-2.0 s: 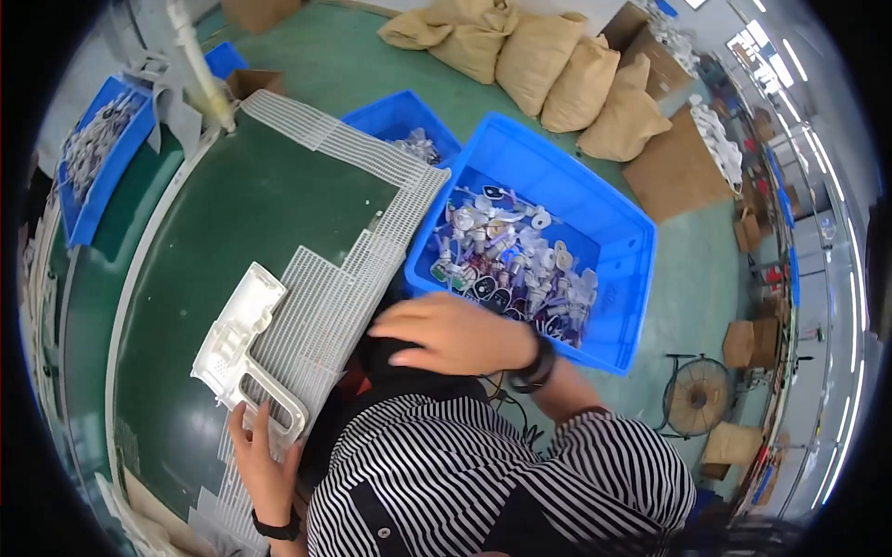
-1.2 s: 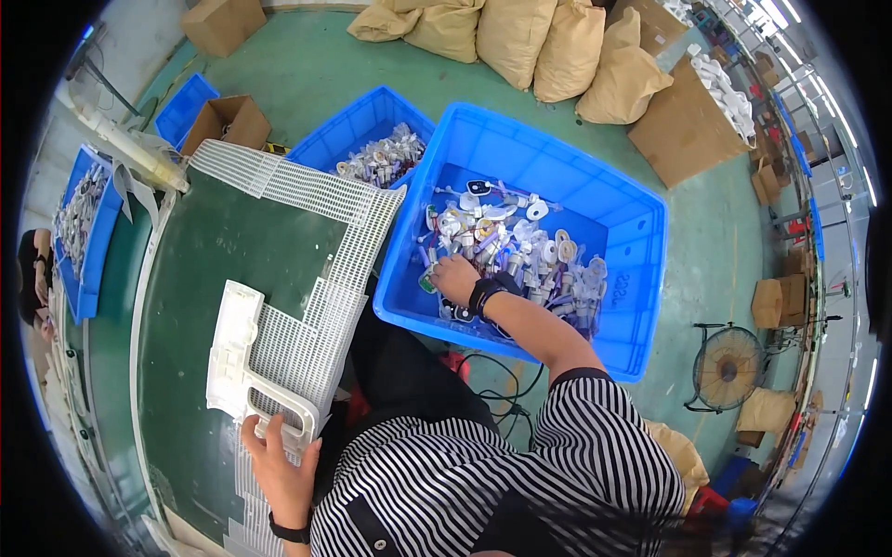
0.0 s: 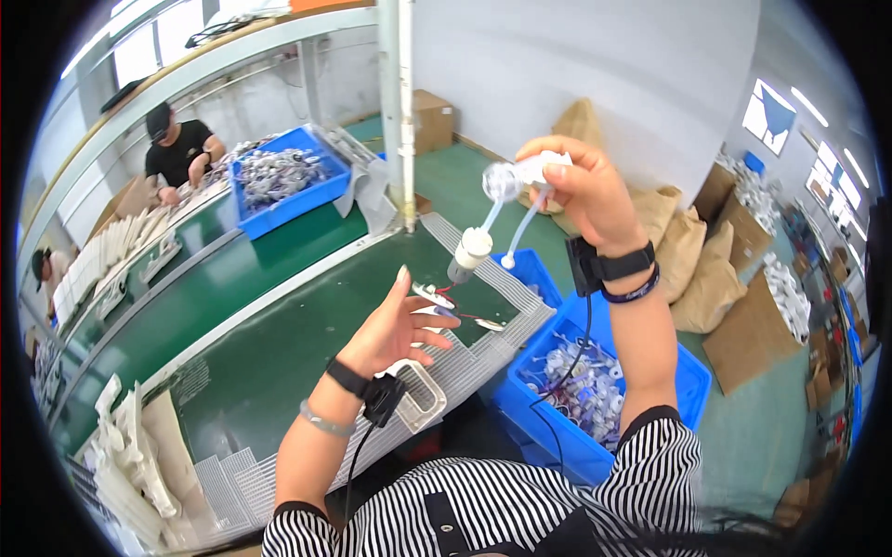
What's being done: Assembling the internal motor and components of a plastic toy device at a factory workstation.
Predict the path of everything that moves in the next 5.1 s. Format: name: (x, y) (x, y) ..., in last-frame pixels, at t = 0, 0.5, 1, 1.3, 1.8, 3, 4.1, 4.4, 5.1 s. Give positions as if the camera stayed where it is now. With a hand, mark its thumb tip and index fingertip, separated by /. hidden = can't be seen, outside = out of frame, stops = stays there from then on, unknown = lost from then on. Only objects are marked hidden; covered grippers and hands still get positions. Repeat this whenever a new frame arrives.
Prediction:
white plastic toy gun half-shell: (407, 379) (407, 379) (407, 379) (407, 379) (407, 379) (403, 360) (392, 378) (389, 376) (385, 374)
wired motor assembly with battery and tube: (470, 255) (446, 329) (422, 319) (421, 324) (439, 344) (396, 333) (396, 355) stops
left hand: (405, 273)/(442, 305) (374, 303)/(381, 300) (355, 264)/(370, 258) (358, 252)/(375, 248) (421, 256)/(436, 260) (354, 361)/(360, 351) (352, 385)/(341, 382) (349, 369)/(335, 367) (354, 368)/(338, 345)
right hand: (543, 174)/(518, 161) (547, 307)/(536, 293) (501, 351)/(491, 342) (494, 371)/(483, 362) (462, 405)/(427, 371) (414, 335)/(394, 311) (416, 360)/(405, 347) stops

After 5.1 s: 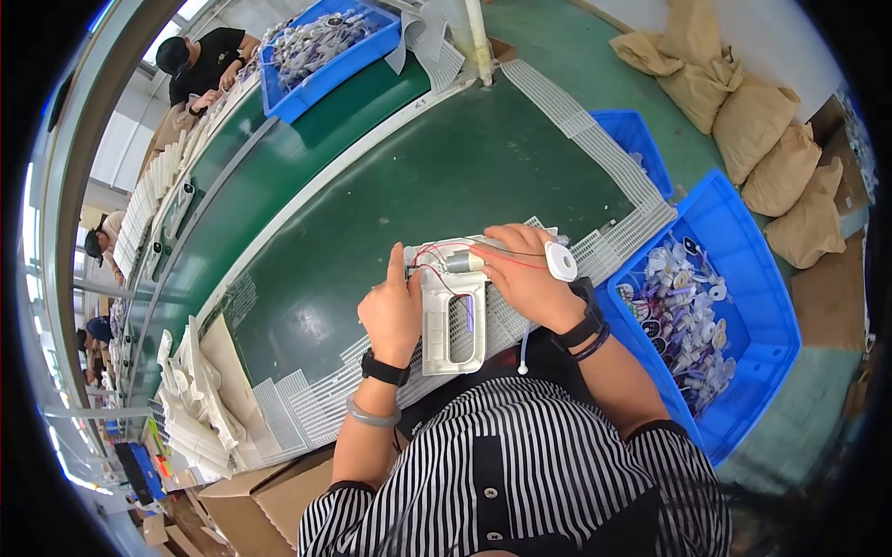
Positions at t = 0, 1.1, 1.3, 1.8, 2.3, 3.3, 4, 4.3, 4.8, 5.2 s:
left hand: (417, 275)/(397, 247) (468, 329)/(462, 318) (469, 315)/(460, 304) (426, 284)/(427, 287) (448, 320)/(433, 295) (451, 337)/(439, 302) (449, 342)/(429, 302) (445, 342)/(434, 305) (442, 341)/(431, 301) (445, 307)/(445, 273)
right hand: (491, 271)/(477, 251) (493, 267)/(478, 247) (492, 268)/(477, 248) (494, 266)/(481, 242) (461, 280)/(437, 277) (451, 288)/(449, 286) (452, 286)/(447, 285) (452, 285)/(447, 283) (448, 272)/(443, 265) (583, 290)/(582, 280)

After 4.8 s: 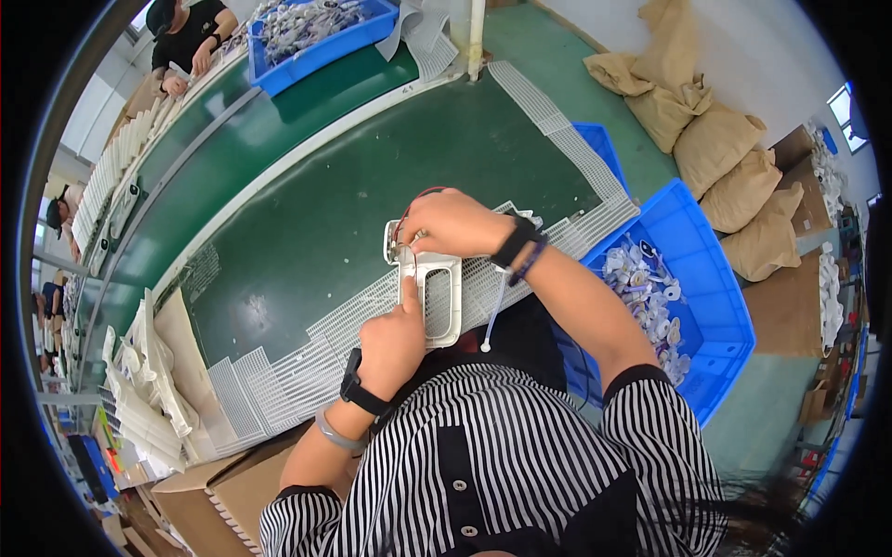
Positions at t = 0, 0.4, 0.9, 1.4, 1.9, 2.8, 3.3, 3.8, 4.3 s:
wired motor assembly with battery and tube: (433, 238) (447, 235) (464, 237) (460, 234) (444, 234) (448, 233) (454, 230) (459, 239) (457, 239)
left hand: (410, 319)/(402, 277) (421, 278)/(423, 245) (476, 260)/(497, 212) (475, 246)/(484, 217) (457, 304)/(470, 293) (525, 270)/(532, 253) (521, 264)/(535, 259) (506, 221)/(508, 209) (510, 235)/(511, 229)
right hand: (421, 248)/(417, 241) (553, 270)/(551, 262) (522, 283)/(524, 278) (488, 291)/(513, 289) (526, 238)/(516, 252) (515, 284)/(529, 232) (530, 295)/(515, 243) (529, 271)/(545, 220) (528, 263)/(538, 209)

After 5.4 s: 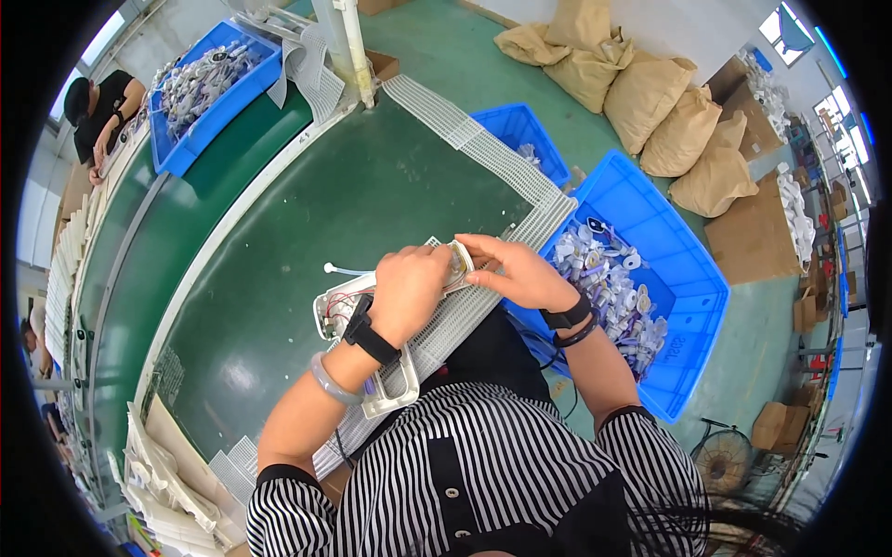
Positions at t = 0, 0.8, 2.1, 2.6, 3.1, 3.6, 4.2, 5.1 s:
left hand: (445, 268)/(437, 265) (441, 269)/(434, 271) (362, 330)/(358, 297) (361, 333)/(359, 312) (361, 333)/(356, 320) (364, 333)/(359, 320) (361, 332)/(367, 320) (357, 337)/(363, 318)
right hand: (470, 279)/(458, 235) (466, 282)/(457, 238) (457, 296)/(454, 281) (454, 294)/(458, 283) (453, 285)/(453, 279) (452, 278)/(441, 248) (451, 282)/(439, 249) (435, 293)/(436, 287)

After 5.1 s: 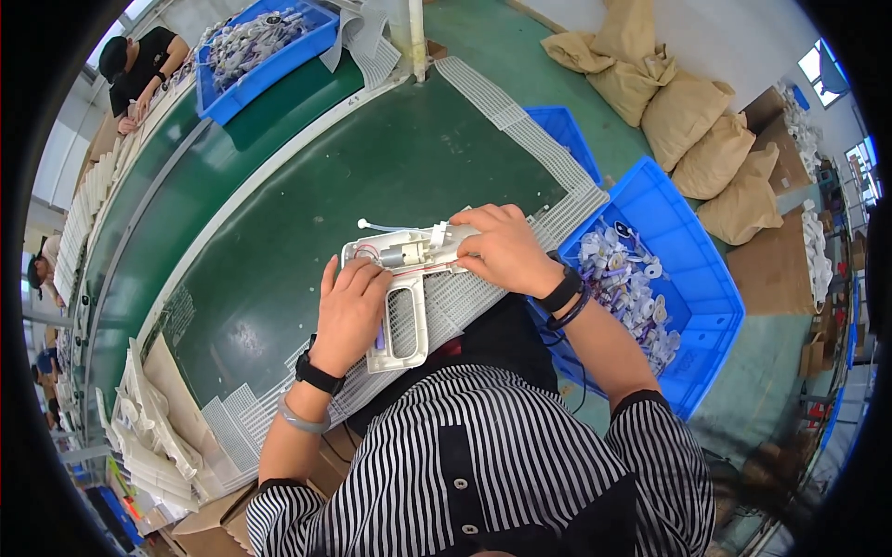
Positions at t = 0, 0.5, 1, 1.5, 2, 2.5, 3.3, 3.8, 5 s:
white plastic toy gun half-shell: (407, 270) (407, 271) (410, 269) (417, 267) (413, 271) (426, 267) (418, 273) (424, 266) (426, 267)
wired motor assembly with battery and tube: (401, 255) (401, 256) (406, 252) (420, 250) (410, 253) (425, 254) (417, 255) (427, 253) (427, 253)
right hand: (463, 262)/(464, 257) (460, 259)/(459, 254) (474, 272)/(465, 242) (466, 273)/(464, 241) (465, 272)/(460, 241) (490, 269)/(479, 215) (489, 260)/(481, 218) (486, 263)/(480, 220) (485, 266)/(474, 228)

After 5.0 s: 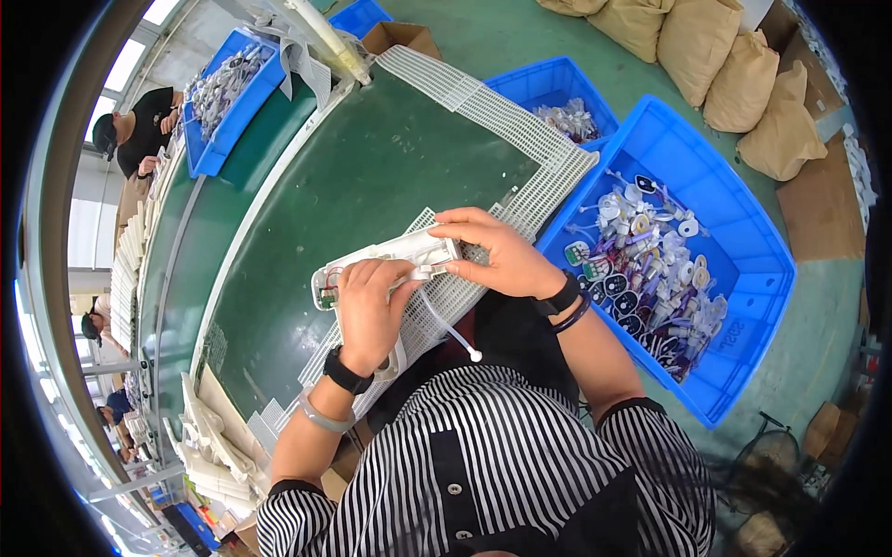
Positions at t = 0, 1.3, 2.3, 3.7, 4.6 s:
white plastic toy gun half-shell: (381, 285) (366, 296) (370, 297) (165, 206) (165, 206)
wired motor assembly with battery and tube: (379, 272) (364, 281) (339, 293) (162, 212) (162, 212)
left hand: (414, 285)/(409, 270) (423, 279)/(420, 266) (305, 428)/(292, 421) (313, 395)/(300, 395) (252, 412)/(236, 420)
right hand: (453, 269)/(433, 231) (459, 261)/(440, 225) (402, 232)/(416, 228) (183, 200)/(187, 194) (383, 364)/(382, 354)

